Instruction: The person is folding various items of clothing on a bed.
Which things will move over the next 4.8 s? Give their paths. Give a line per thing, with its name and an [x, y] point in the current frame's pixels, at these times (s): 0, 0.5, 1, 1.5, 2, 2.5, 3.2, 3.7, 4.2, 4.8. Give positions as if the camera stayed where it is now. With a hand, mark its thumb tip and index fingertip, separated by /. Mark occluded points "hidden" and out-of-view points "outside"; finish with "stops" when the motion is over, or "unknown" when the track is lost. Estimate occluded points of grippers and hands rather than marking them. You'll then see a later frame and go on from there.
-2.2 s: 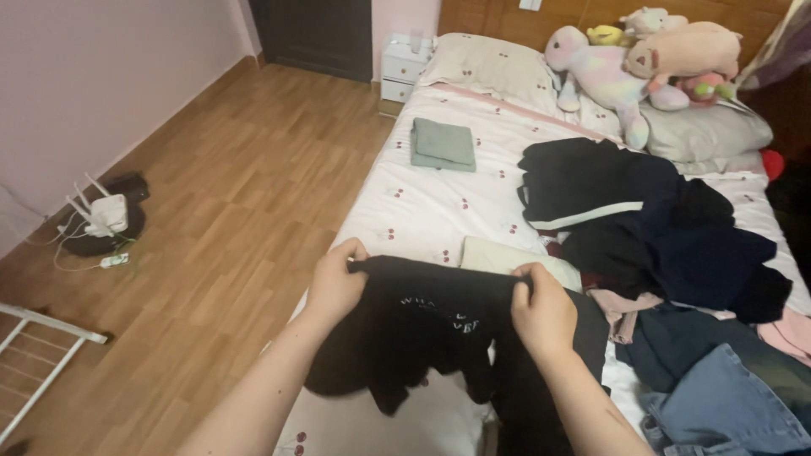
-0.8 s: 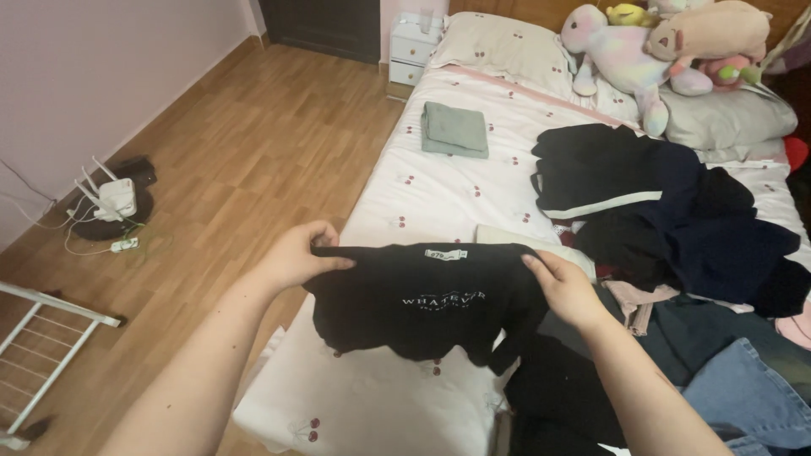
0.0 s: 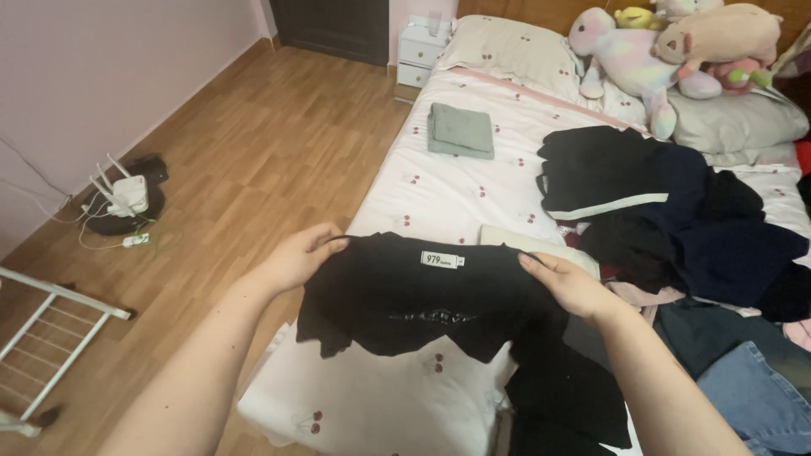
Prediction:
black T-shirt with white WHATEVER print: [428, 301] [415, 365] [410, 322] [412, 316] [409, 320] [406, 320] [425, 328] [426, 337] [431, 333] [433, 341]
left hand: [345, 242]/[343, 248] [348, 271]/[342, 278] [363, 239]/[360, 238] [366, 222]/[358, 223] [357, 231]/[349, 228] [352, 239]/[342, 238] [420, 249]/[419, 258] [410, 264]/[411, 260] [415, 263]/[421, 258] [400, 320]/[413, 309]
right hand: [523, 261]/[512, 265] [491, 280]/[497, 282] [475, 259]/[479, 257] [466, 238]/[473, 240] [420, 253]/[420, 233] [419, 277]/[426, 266] [411, 281]/[417, 283] [450, 272]/[468, 280] [463, 279]/[480, 263] [408, 331]/[417, 340]

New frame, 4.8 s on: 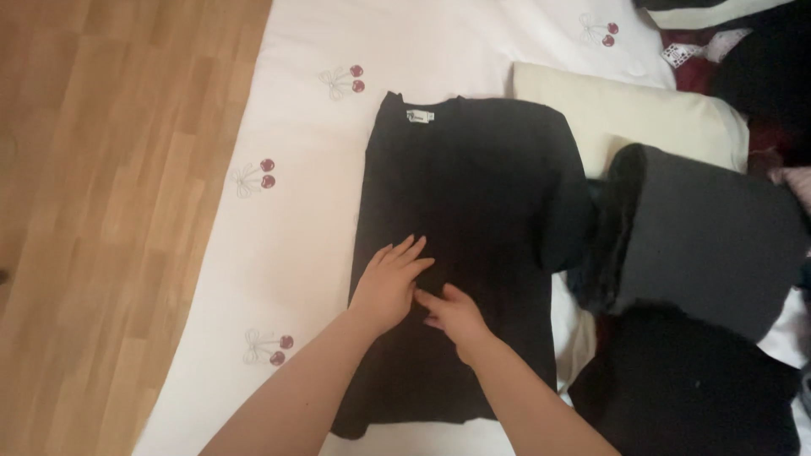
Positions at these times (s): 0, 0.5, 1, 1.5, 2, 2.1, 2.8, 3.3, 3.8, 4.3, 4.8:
black T-shirt with white WHATEVER print: [459, 263] [462, 263] [463, 266] [463, 256] [464, 255] [465, 258] [471, 245] [471, 245] [474, 234] [466, 252] [460, 259]
left hand: [409, 282]/[429, 258] [408, 297]/[428, 279] [429, 306]/[440, 282] [465, 283]/[444, 264] [463, 246]/[460, 238] [483, 236]/[474, 232] [462, 195]/[460, 154] [457, 142]/[448, 104] [458, 161]/[452, 119] [534, 211]/[527, 205] [459, 179]/[458, 183]
right hand: [424, 289]/[438, 285] [399, 352]/[419, 330] [439, 382]/[438, 363] [452, 415]/[474, 412] [455, 423]/[480, 437] [458, 421]/[483, 431] [467, 253]/[468, 225] [465, 182]/[475, 146] [556, 156]/[591, 127] [545, 178]/[578, 198] [540, 177]/[513, 185]

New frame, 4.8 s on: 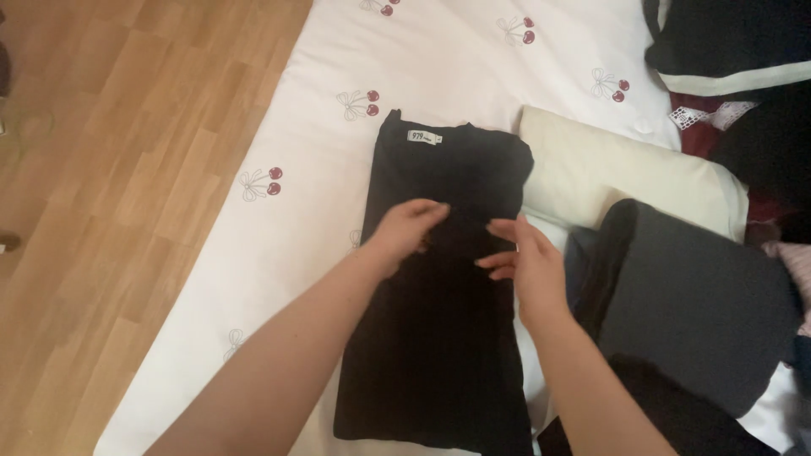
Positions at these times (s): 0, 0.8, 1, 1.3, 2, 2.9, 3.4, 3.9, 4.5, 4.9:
black T-shirt with white WHATEVER print: [441, 289] [432, 291] [429, 288] [429, 287] [425, 289] [425, 290] [423, 291] [420, 291] stops
left hand: [446, 211]/[446, 214] [446, 238]/[416, 232] [442, 201]/[419, 221] [440, 237]/[427, 236] [414, 164]/[373, 123] [420, 333]/[410, 337] [416, 334]/[396, 315] [442, 259]/[417, 257] [402, 206]/[394, 205] [394, 177]/[381, 174]
right hand: [522, 220]/[496, 223] [472, 325]/[493, 289] [473, 322]/[493, 305] [464, 321]/[488, 333] [432, 376]/[457, 361] outside [384, 430]/[400, 430] [389, 451]/[397, 446] [383, 426]/[404, 427] [420, 293]/[431, 252]

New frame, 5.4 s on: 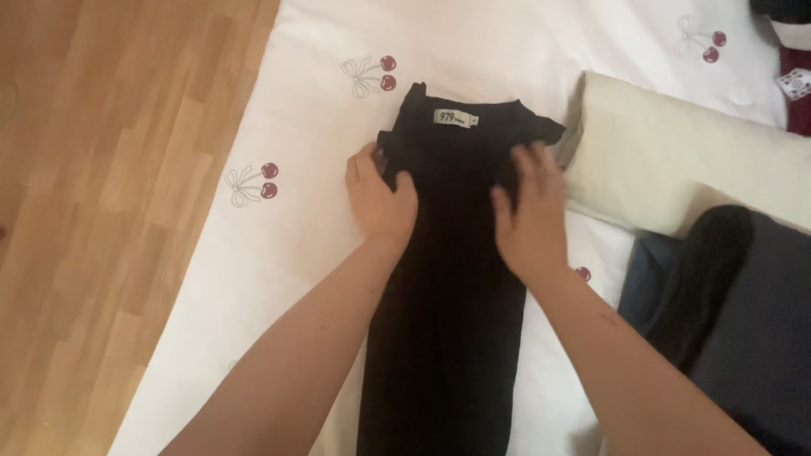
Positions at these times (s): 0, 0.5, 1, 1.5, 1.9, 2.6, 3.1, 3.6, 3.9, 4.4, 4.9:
black T-shirt with white WHATEVER print: [450, 279] [456, 270] [460, 276] [445, 368] [446, 387] [454, 370] [449, 372] [445, 367] [447, 367] [449, 365] [452, 352]
left hand: [401, 172]/[377, 144] [441, 128]/[399, 105] [444, 126]/[433, 104] [417, 306]/[407, 276] [391, 399]/[399, 396] [413, 283]/[397, 280] [402, 308]/[394, 299] [400, 307]/[383, 291] [395, 310]/[379, 283] [433, 281]/[404, 252] [435, 275]/[423, 246]
right hand: [492, 197]/[510, 154] [506, 136]/[550, 109] [515, 145]/[530, 113] [515, 317]/[525, 300] [524, 421]/[499, 413] [521, 334]/[525, 331] [516, 352]/[514, 343] [510, 366]/[516, 337] [511, 378]/[502, 341] [509, 282]/[529, 258] [508, 270]/[521, 254]

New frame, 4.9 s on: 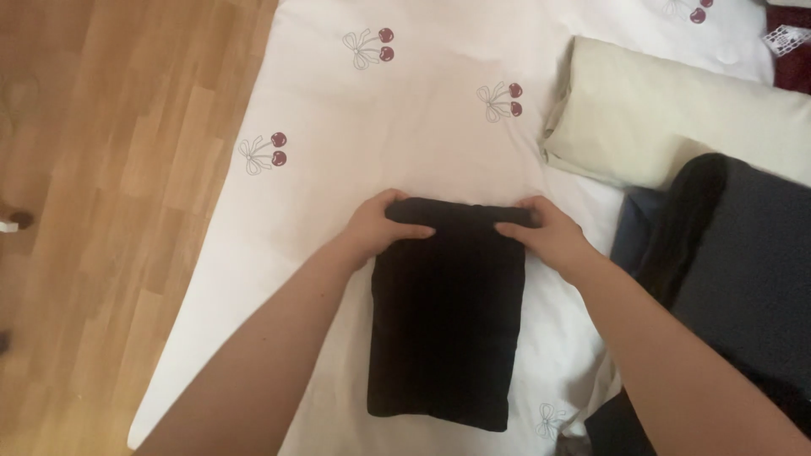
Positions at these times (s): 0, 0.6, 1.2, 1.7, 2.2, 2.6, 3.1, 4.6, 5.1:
black T-shirt with white WHATEVER print: [447, 310] [454, 276] [462, 311] [457, 328] [465, 326] [464, 318] [461, 318] [460, 315] [473, 336]
left hand: [429, 235]/[417, 211] [435, 203]/[427, 178] [402, 310]/[418, 296] [395, 376]/[411, 364] [427, 295]/[395, 284] [415, 275]/[407, 277] [404, 327]/[386, 316] [397, 329]/[391, 331] [449, 314]/[424, 301]
right hand: [499, 232]/[512, 218] [501, 218]/[517, 189] [514, 322]/[533, 303] [518, 389]/[510, 370] [517, 320]/[520, 304] [529, 308]/[536, 310] [517, 339]/[521, 334] [503, 354]/[507, 356] [523, 312]/[537, 314]

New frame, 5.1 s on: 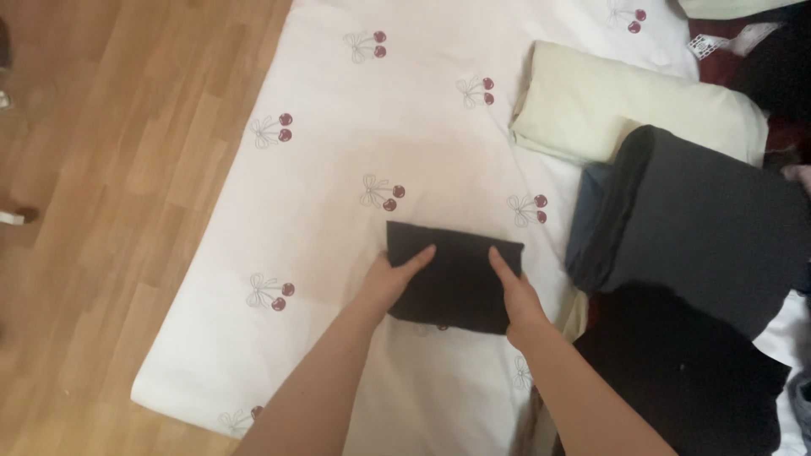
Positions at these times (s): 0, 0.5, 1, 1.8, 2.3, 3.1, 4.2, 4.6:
black T-shirt with white WHATEVER print: [454, 279] [486, 357] outside outside outside outside hidden hidden
left hand: [430, 251]/[409, 251] [439, 296]/[417, 297] outside/[555, 442] outside outside outside/[581, 437] outside outside
right hand: [497, 250]/[512, 263] [503, 325]/[518, 319] outside outside outside outside outside outside

